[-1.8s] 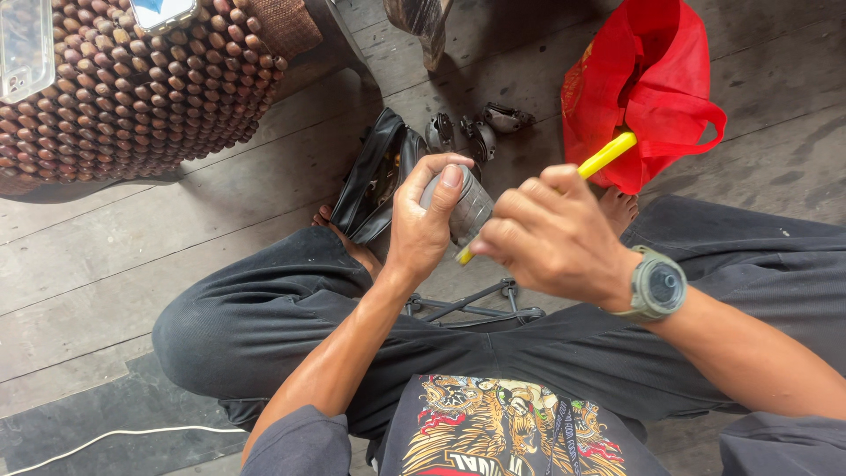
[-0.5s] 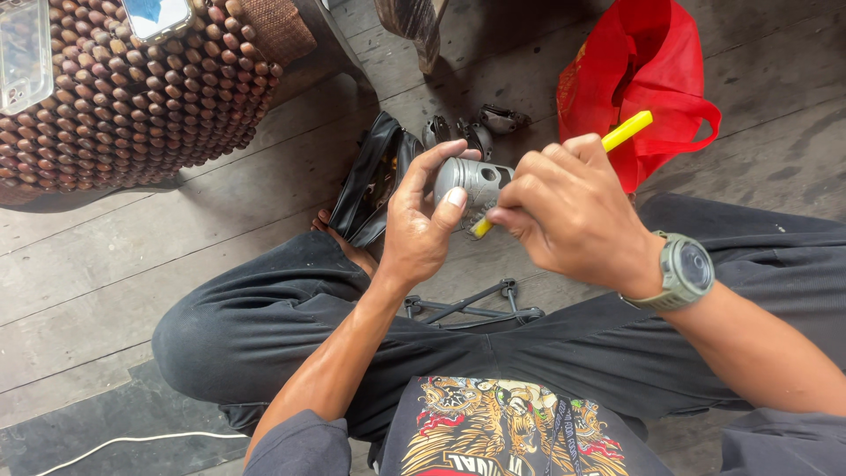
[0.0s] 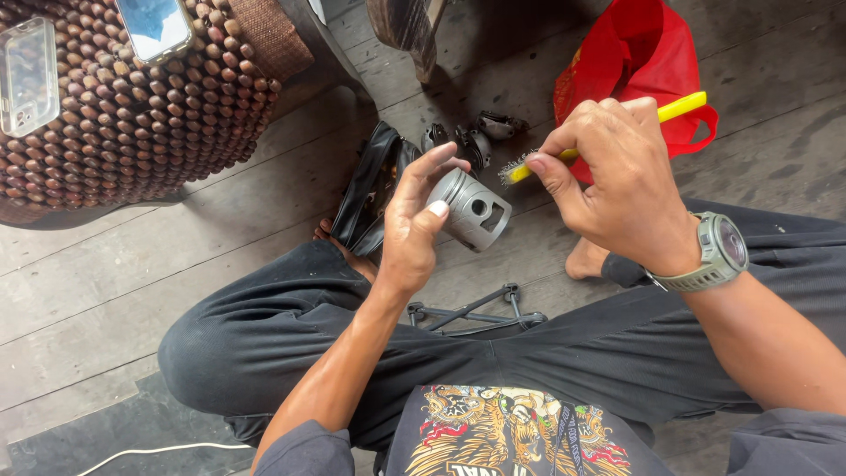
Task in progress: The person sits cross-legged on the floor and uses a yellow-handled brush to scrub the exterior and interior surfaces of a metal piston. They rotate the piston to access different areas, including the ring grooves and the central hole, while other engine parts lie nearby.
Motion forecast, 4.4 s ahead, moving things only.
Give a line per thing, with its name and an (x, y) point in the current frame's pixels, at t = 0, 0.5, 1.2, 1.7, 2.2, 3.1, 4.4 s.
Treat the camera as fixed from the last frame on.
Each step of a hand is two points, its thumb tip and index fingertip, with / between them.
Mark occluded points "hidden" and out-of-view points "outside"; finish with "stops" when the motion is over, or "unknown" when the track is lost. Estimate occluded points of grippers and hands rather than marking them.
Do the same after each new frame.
yellow-handled brush: (604, 138) (588, 151) (587, 158) (571, 172) (584, 154) (573, 155) (553, 176)
left hand: (444, 204)/(452, 149) (425, 179)/(443, 147) (437, 194)/(462, 170) (451, 198)/(460, 167) (455, 197)/(464, 164) (452, 215)/(471, 173) (497, 242)/(482, 166)
right hand: (529, 153)/(553, 159) (519, 171)/(543, 175) (519, 183)/(539, 182) (494, 205)/(518, 205) (505, 181)/(541, 188) (502, 181)/(536, 187) (486, 208)/(512, 211)

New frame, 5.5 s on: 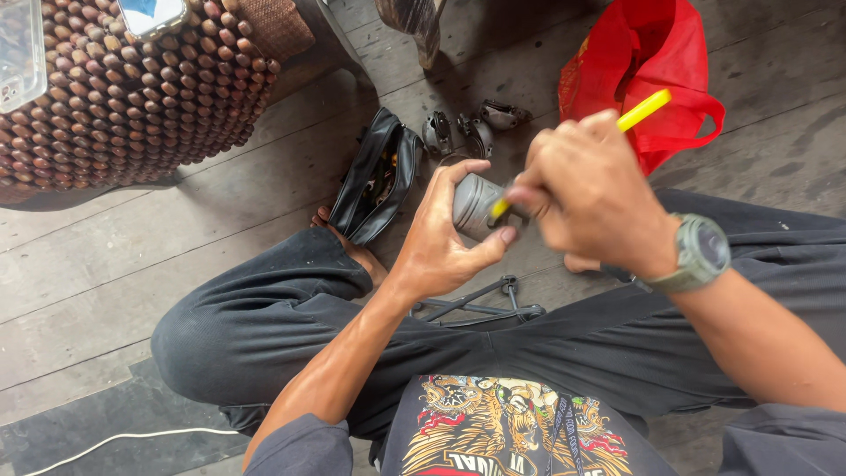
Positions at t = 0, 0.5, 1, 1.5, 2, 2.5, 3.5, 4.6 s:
yellow-handled brush: (580, 153) (572, 163) (567, 164) (577, 149) (558, 169) (576, 157) (579, 158) (563, 173)
left hand: (511, 233)/(484, 166) (507, 233)/(483, 163) (505, 232)/(482, 163) (506, 230)/(483, 163) (496, 238)/(483, 159) (505, 231)/(482, 156) (509, 236)/(475, 151) (505, 234)/(489, 161)
right hand: (506, 184)/(531, 185) (500, 193)/(527, 194) (491, 197)/(529, 200) (503, 176)/(536, 180) (485, 201)/(519, 204) (499, 183)/(528, 191) (500, 190)/(529, 189) (493, 202)/(516, 204)

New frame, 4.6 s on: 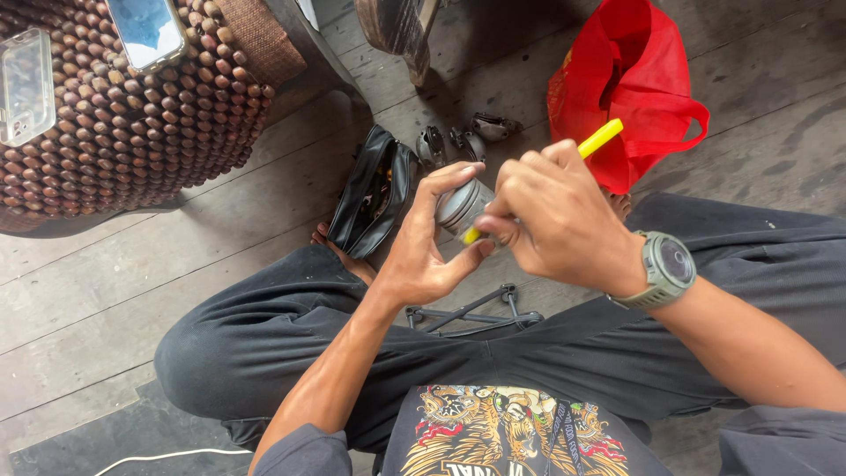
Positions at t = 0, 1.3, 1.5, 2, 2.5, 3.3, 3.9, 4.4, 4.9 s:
gray metal piston: (468, 212) (465, 218) (454, 221) (448, 220) (440, 219) stops
yellow-handled brush: (543, 181) (556, 155) (536, 178) (545, 169) (537, 175) (525, 198) (531, 193) (544, 175) (521, 205)
left hand: (492, 243)/(472, 173) (459, 236)/(467, 171) (413, 193)/(462, 177) (424, 183)/(453, 177) (437, 186)/(450, 179) (418, 179)/(432, 174) stops
right hand: (478, 212)/(500, 213) (492, 177)/(520, 183) (480, 206)/(503, 207) (477, 199)/(507, 200) (471, 208)/(498, 205) (459, 234)/(484, 231) (463, 225)/(490, 225) (469, 205)/(502, 207) (454, 240)/(489, 242)

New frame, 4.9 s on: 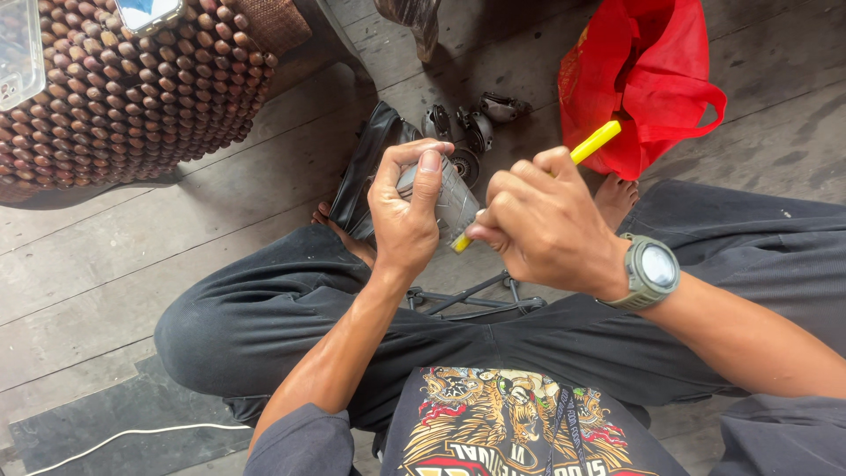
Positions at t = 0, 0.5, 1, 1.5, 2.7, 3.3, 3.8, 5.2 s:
gray metal piston: (449, 198) (451, 201) (450, 202) (450, 203) (455, 205) (455, 207) (457, 208) (466, 203)
yellow-handled brush: (537, 186) (557, 156) (538, 183) (555, 162) (543, 175) (543, 175) (552, 165) (560, 157)
left hand: (431, 156)/(443, 153) (442, 159)/(448, 157) (444, 159)/(451, 159) (436, 156)/(455, 164) (432, 156)/(463, 167) (432, 156)/(463, 167) (433, 158)/(468, 166) (454, 172)/(477, 160)
right hand: (465, 221)/(501, 224) (486, 181)/(517, 188) (468, 217)/(506, 221) (482, 189)/(514, 195) (475, 208)/(513, 214) (478, 209)/(515, 211) (483, 187)/(522, 196) (488, 191)/(520, 189)

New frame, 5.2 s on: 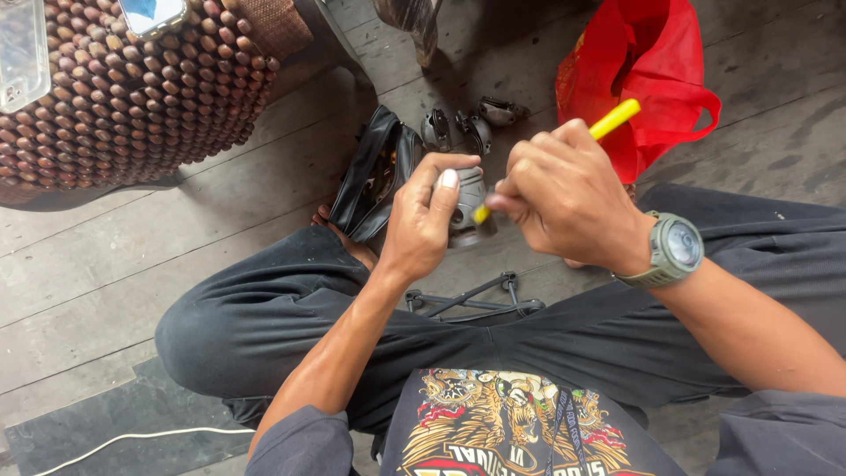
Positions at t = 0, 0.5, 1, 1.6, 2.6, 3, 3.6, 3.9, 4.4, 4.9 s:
yellow-handled brush: (556, 160) (543, 176) (543, 177) (556, 158) (575, 143) (570, 148) (562, 157) (565, 154) (591, 129) (570, 147)
left hand: (452, 175)/(475, 164) (451, 173)/(469, 167) (448, 171)/(462, 167) (445, 168)/(458, 167) (438, 169)/(458, 164) (432, 174)/(453, 161) (434, 171)/(451, 158) (438, 169)/(454, 160) (430, 170)/(450, 159) (439, 165)/(453, 157)
right hand: (486, 194)/(517, 192) (481, 212)/(520, 211) (475, 209)/(511, 209) (486, 181)/(519, 187) (520, 158)/(545, 163) (504, 169)/(535, 175) (494, 181)/(522, 184) (500, 169)/(527, 171) (503, 157)/(544, 161) (504, 175)/(527, 174)

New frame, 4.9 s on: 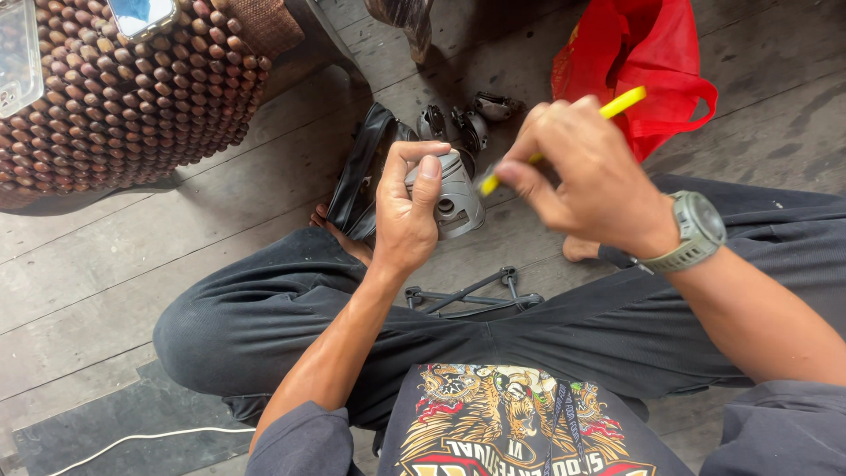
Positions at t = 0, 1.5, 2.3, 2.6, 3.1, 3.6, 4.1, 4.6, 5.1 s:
yellow-handled brush: (562, 140) (591, 123) (537, 174) (542, 168) (539, 176) (550, 163) (548, 179) stops
left hand: (431, 160)/(446, 152) (420, 155)/(442, 148) (424, 155)/(449, 151) (425, 155)/(450, 151) (426, 153)/(450, 150) (436, 154)/(458, 157) (442, 155)/(465, 165) (446, 155)/(468, 160) (444, 153)/(469, 158)
right hand: (496, 169)/(519, 167) (497, 154)/(536, 156) (472, 218)/(494, 208) (475, 209)/(495, 200) (471, 218)/(498, 205) (476, 201)/(510, 196) (475, 201)/(511, 197) (480, 186)/(505, 195) (482, 184)/(505, 192)

